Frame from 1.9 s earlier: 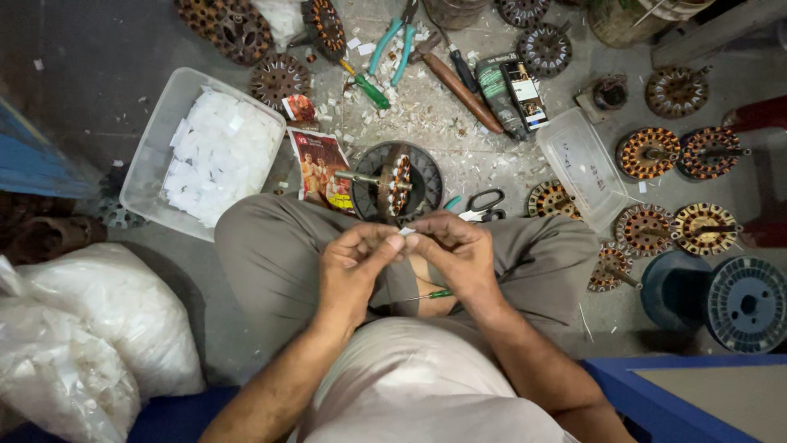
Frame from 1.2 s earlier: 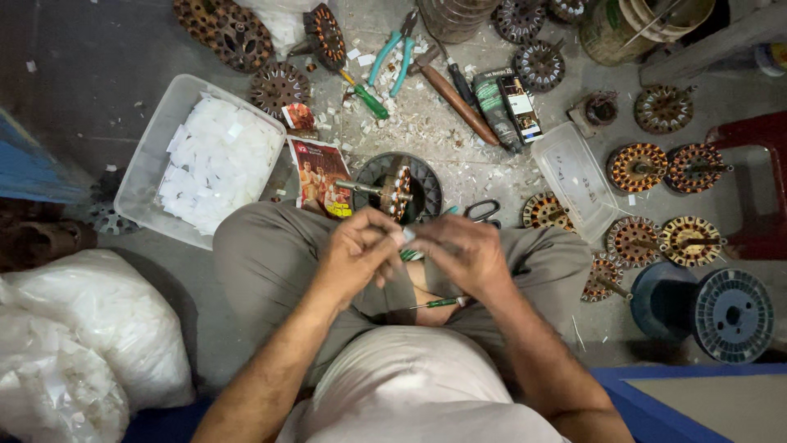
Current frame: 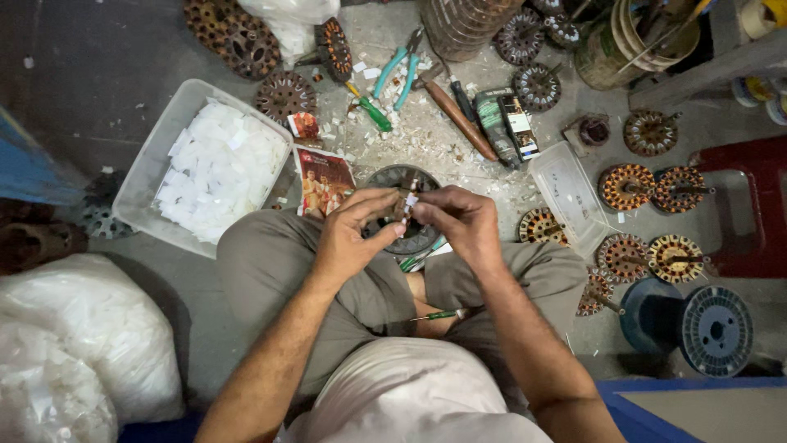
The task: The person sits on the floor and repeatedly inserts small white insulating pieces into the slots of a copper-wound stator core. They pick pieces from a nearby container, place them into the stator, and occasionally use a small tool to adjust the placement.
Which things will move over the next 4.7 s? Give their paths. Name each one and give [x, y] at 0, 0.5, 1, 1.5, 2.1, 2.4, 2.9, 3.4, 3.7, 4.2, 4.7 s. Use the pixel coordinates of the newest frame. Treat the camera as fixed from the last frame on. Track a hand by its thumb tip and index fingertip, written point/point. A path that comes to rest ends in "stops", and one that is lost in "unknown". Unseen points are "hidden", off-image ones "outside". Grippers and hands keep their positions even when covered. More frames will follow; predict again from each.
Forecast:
small white insulating piece: hidden hidden hidden hidden hidden hidden [324, 221] [398, 269] [401, 271] [400, 219] [402, 213]
left hand: [400, 228]/[396, 194] [398, 231]/[398, 199] [398, 230]/[395, 197] [397, 229]/[387, 199] [233, 190]/[225, 169] [234, 201]/[230, 192] [316, 233]/[311, 224] [395, 275]/[393, 271] [394, 264]/[390, 261] [397, 233]/[385, 217] [395, 233]/[387, 213]
right hand: [419, 210]/[419, 200] [415, 209]/[416, 201] [411, 208]/[413, 203] [409, 215]/[408, 203] [455, 248]/[453, 236] [454, 251]/[452, 238] [431, 257]/[430, 240] [410, 276]/[415, 264] [412, 284]/[406, 258] [410, 224]/[410, 208] [407, 215]/[410, 205]

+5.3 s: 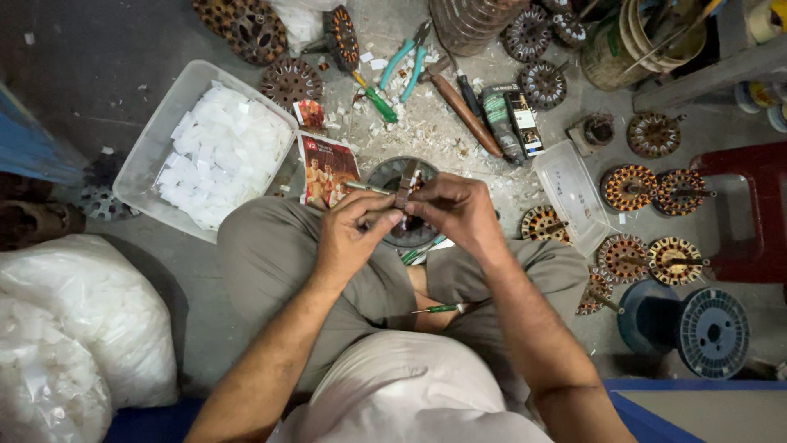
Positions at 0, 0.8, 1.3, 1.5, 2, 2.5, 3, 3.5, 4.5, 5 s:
small white insulating piece: hidden hidden hidden hidden hidden [409, 262] [403, 272] [405, 218] [406, 198] [404, 206]
left hand: [395, 217]/[392, 198] [384, 210]/[378, 186] [249, 186]/[241, 163] [246, 176]/[241, 163] [219, 162]/[213, 148] [404, 273]/[406, 254] [399, 271]/[396, 268] [400, 231]/[386, 217] [398, 225]/[388, 195] [396, 219]/[391, 197]
right hand: [411, 208]/[412, 199] [418, 219]/[415, 199] [458, 247]/[458, 233] [456, 245]/[456, 232] [445, 248]/[446, 233] [418, 266]/[415, 260] [411, 288]/[411, 263] [415, 228]/[417, 211] [418, 205]/[418, 190] [409, 207]/[413, 199]

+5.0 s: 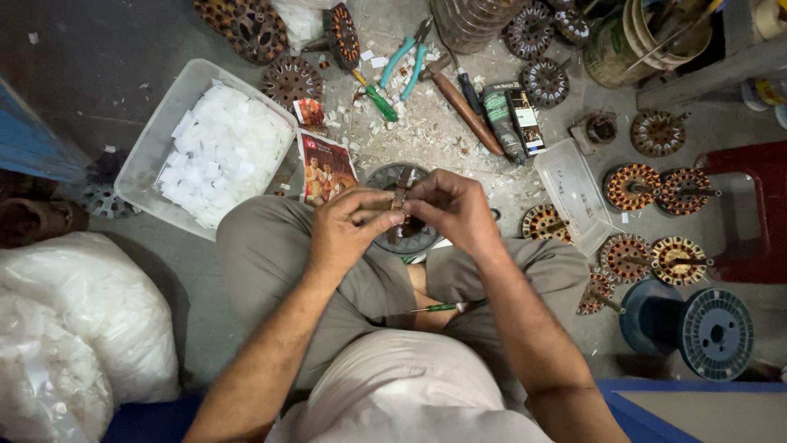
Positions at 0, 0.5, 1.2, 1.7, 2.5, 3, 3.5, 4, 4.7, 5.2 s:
small white insulating piece: hidden hidden hidden hidden [413, 272] [414, 276] [414, 298] [292, 197] [287, 210] [293, 207]
left hand: [395, 217]/[391, 195] [398, 219]/[390, 202] [244, 152]/[238, 138] [240, 179]/[232, 170] [404, 293]/[410, 282] [408, 298]/[411, 286] [406, 297]/[404, 294] [283, 201]/[284, 187] [274, 214]/[277, 212] [282, 211]/[285, 205]
right hand: [409, 205]/[412, 198] [411, 214]/[410, 203] [440, 238]/[439, 220] [448, 256]/[447, 242] [413, 274]/[409, 265] [422, 284]/[418, 274] [413, 300]/[417, 294] [547, 123]/[568, 81] [530, 131]/[532, 95] [546, 130]/[553, 93]

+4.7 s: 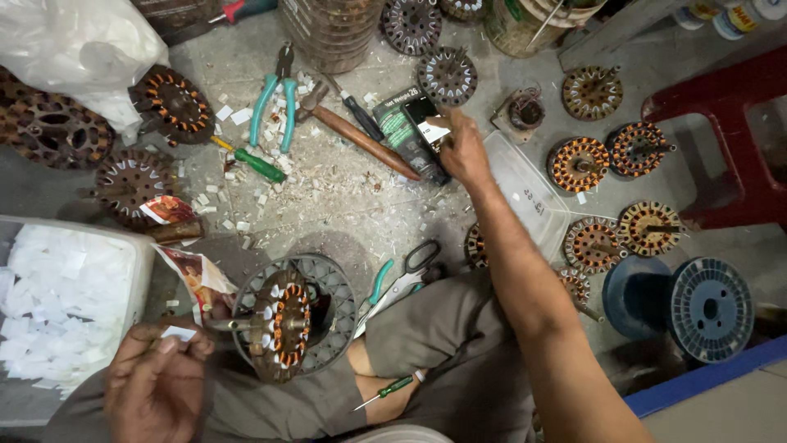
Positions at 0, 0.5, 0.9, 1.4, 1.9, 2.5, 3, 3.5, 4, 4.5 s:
small white insulating piece: [178, 333] [184, 330] [180, 336] [198, 331] [245, 336] [336, 368] [324, 355] [302, 337] [298, 331] [293, 324]
left hand: [162, 346]/[166, 343] [170, 341]/[172, 333] [165, 344]/[167, 347] [185, 343]/[185, 335] [237, 346]/[230, 335] [328, 381]/[325, 378] [316, 353]/[313, 347] [304, 326]/[291, 313] [298, 328]/[287, 317] [292, 332]/[278, 319]
right hand: [448, 136]/[437, 96] [465, 130]/[458, 88] [458, 128]/[453, 88] [445, 127]/[455, 88] [423, 218]/[420, 202] [353, 366]/[350, 356] [333, 371]/[329, 350] [314, 328]/[306, 316] [309, 325]/[301, 311] [302, 339]/[297, 305]

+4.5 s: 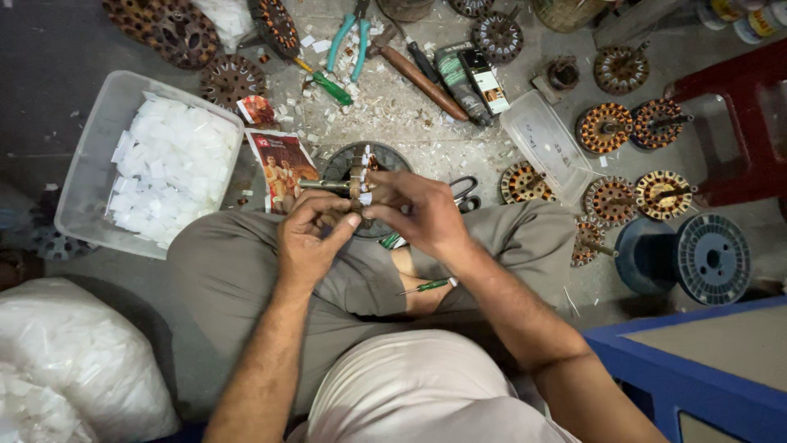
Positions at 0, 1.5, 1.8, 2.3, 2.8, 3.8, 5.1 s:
left hand: [354, 219]/[345, 204] [361, 221]/[352, 195] [362, 220]/[352, 194] [363, 219]/[350, 198] [361, 219]/[346, 198] [199, 210]/[191, 199] [375, 261]/[375, 253]
right hand: [371, 212]/[371, 183] [379, 201]/[378, 188] [375, 204]/[375, 192] [375, 203]/[373, 190] [376, 207]/[372, 195] [430, 234]/[428, 223] [396, 257]/[389, 241]

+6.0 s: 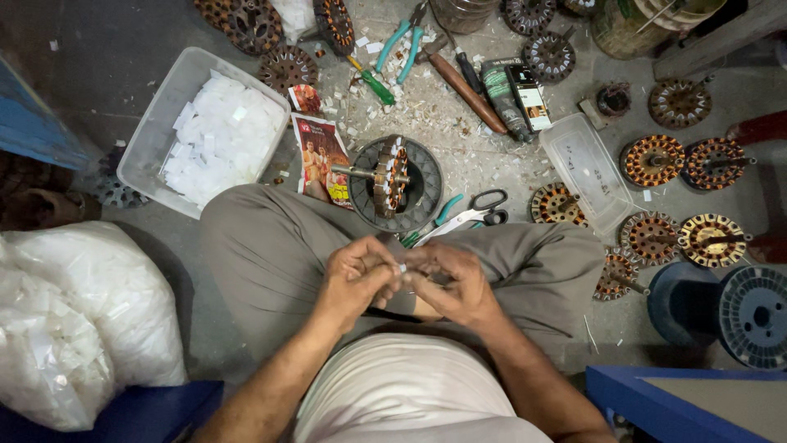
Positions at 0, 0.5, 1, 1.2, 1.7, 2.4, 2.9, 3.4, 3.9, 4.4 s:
small white insulating piece: [402, 268] [417, 224] [399, 179] [391, 180] [395, 177] [401, 174] [399, 179] hidden hidden hidden
left hand: [394, 267]/[392, 265] [397, 212]/[371, 206] [389, 192]/[375, 170] [391, 200]/[378, 173] [378, 188]/[382, 176] [388, 193]/[386, 175] [388, 193]/[385, 176] [390, 195]/[379, 178] [361, 193]/[350, 169] [225, 171]/[214, 167]
right hand: [409, 279]/[410, 263] [425, 235]/[429, 222] [408, 189]/[408, 176] [398, 181]/[397, 170] [407, 185]/[405, 174] [413, 183]/[410, 174] [404, 179]/[404, 174] [402, 190]/[399, 175] [412, 204]/[407, 182] [457, 235]/[454, 221]

